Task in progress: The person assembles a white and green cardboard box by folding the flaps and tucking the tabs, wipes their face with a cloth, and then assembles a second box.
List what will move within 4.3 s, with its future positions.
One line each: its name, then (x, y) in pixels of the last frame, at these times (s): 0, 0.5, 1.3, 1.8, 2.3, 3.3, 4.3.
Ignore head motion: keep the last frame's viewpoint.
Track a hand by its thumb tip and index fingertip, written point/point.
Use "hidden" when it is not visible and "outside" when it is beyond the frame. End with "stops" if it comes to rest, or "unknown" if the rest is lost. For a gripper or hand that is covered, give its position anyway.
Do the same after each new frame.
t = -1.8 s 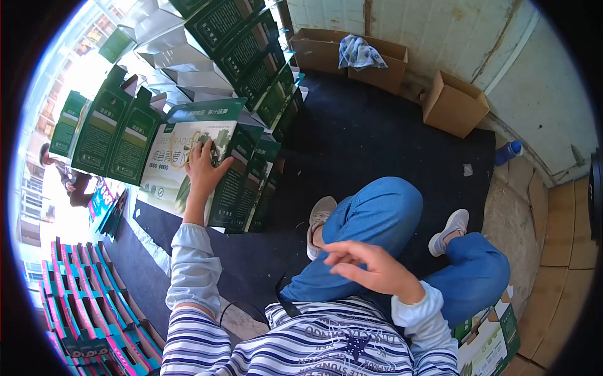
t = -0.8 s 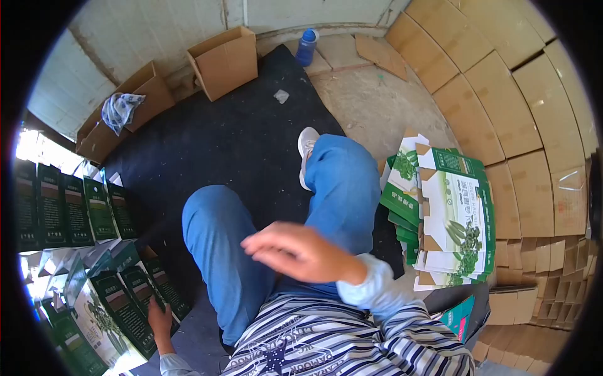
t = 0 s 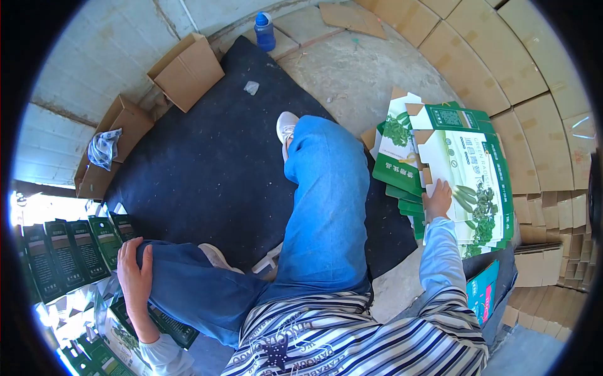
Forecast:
white and green cardboard box: (464, 179) (465, 170) (160, 48) (146, 202) (159, 195) (157, 192) (160, 187)
left hand: (145, 247)/(139, 241) (151, 240)/(139, 227) (140, 164)/(137, 156) (138, 167)/(132, 171) (148, 182)/(149, 173) (148, 185)/(135, 176) (184, 159)/(164, 161)
right hand: (425, 194)/(440, 180) (460, 178)/(460, 178) outside (200, 181)/(201, 174) (217, 170)/(221, 160) (171, 134)/(175, 126) (147, 141)/(140, 130)

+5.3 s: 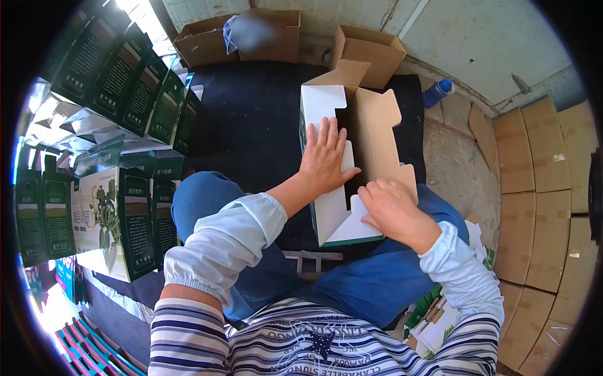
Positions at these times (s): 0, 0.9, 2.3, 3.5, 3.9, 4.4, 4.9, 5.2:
white and green cardboard box: (352, 162) (350, 155) (343, 141) (340, 137) (342, 135) (337, 140) (350, 130) (343, 123)
left hand: (357, 167)/(341, 129) (363, 240)/(361, 190) (307, 149)/(298, 135) (323, 172)/(314, 141) (325, 170)/(315, 137) (289, 137)/(259, 115) (305, 118)/(278, 90) (271, 60)/(262, 67)
right hand: (365, 217)/(367, 200) (365, 67)/(380, 65) (423, 123)/(413, 140) (375, 159)/(373, 130) (378, 154)/(380, 131) (399, 132)/(417, 114) (409, 144)/(421, 123) (405, 140)/(416, 117)

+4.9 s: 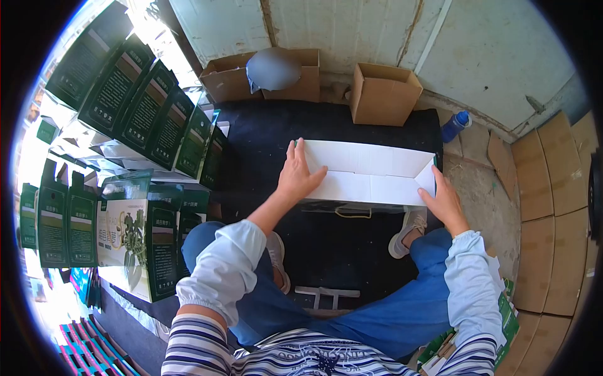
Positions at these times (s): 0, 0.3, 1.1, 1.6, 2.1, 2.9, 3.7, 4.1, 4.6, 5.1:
light blue floral cloth: (271, 70) (271, 70) (271, 70) (270, 70) (276, 31) hidden hidden outside outside outside
left hand: (324, 166)/(298, 139) (292, 106)/(284, 111) (259, 70)/(259, 71) (266, 67)/(263, 70) outside unknown
right hand: (423, 189)/(436, 166) (420, 184)/(431, 161) (416, 180)/(427, 158) (417, 182)/(428, 158) (416, 186)/(430, 160) outside outside outside unknown

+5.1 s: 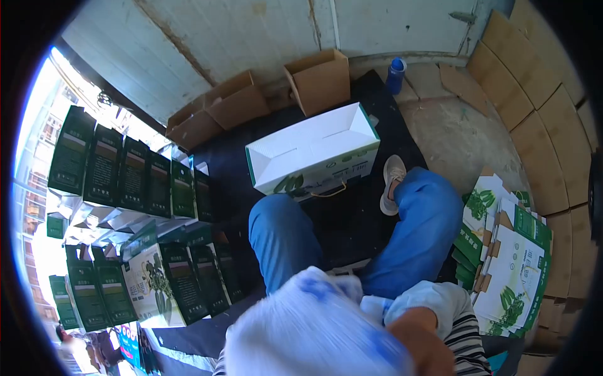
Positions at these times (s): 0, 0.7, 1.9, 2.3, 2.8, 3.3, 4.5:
light blue floral cloth: (316, 329) (385, 331) (294, 350) (364, 337) (269, 330) (302, 306) (203, 108)
left hand: (367, 356)/(387, 342) (360, 365)/(377, 355) (345, 338)/(364, 327) (333, 343)/(345, 333) (314, 328)/(320, 315) (341, 313)/(343, 292) (193, 97)/(193, 98)
right hand: outside (359, 370)/(288, 332) outside/(252, 373) outside outside (334, 293)/(258, 275) (321, 160)/(317, 149)

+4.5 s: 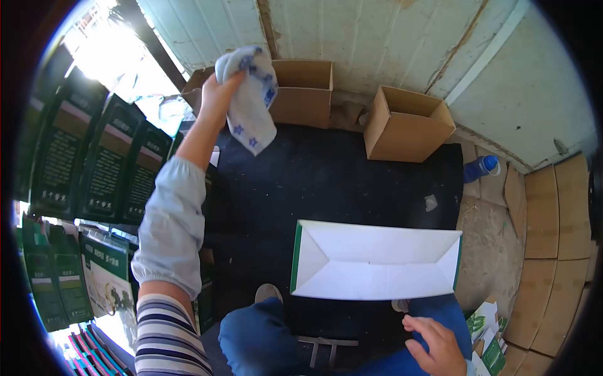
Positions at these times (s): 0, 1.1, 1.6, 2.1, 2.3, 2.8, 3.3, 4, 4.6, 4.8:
white and green cardboard box: (375, 260) (375, 260) (375, 260) (375, 260) (375, 260) (376, 260) (361, 300) (369, 277) (356, 289) (359, 294)
light blue floral cloth: (250, 97) (259, 88) stops
left hand: (242, 73)/(241, 72) outside unknown
right hand: (409, 343)/(410, 318) (473, 366)/(483, 345) unknown

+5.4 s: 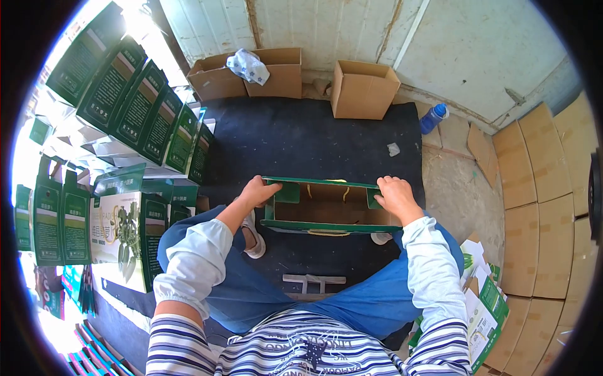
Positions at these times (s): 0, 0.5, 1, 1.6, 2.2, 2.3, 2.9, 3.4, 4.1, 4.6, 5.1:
left hand: (282, 186)/(269, 193) (292, 211)/(279, 197) (259, 204)/(258, 205) (265, 204)/(262, 198) (289, 229)/(285, 206) (289, 228)/(284, 207) (284, 219)/(272, 196) (283, 217)/(273, 194) (283, 217)/(273, 195) (282, 212)/(273, 194) (256, 211)/(252, 199)
right hand: (378, 197)/(382, 187) (362, 206)/(370, 183) (358, 210)/(364, 184) (357, 209)/(362, 189) (357, 209)/(362, 188) (357, 210)/(363, 188) (357, 210)/(362, 185) (395, 204)/(398, 206) (376, 221)/(389, 217) (377, 219)/(389, 214) (393, 218)/(396, 223)

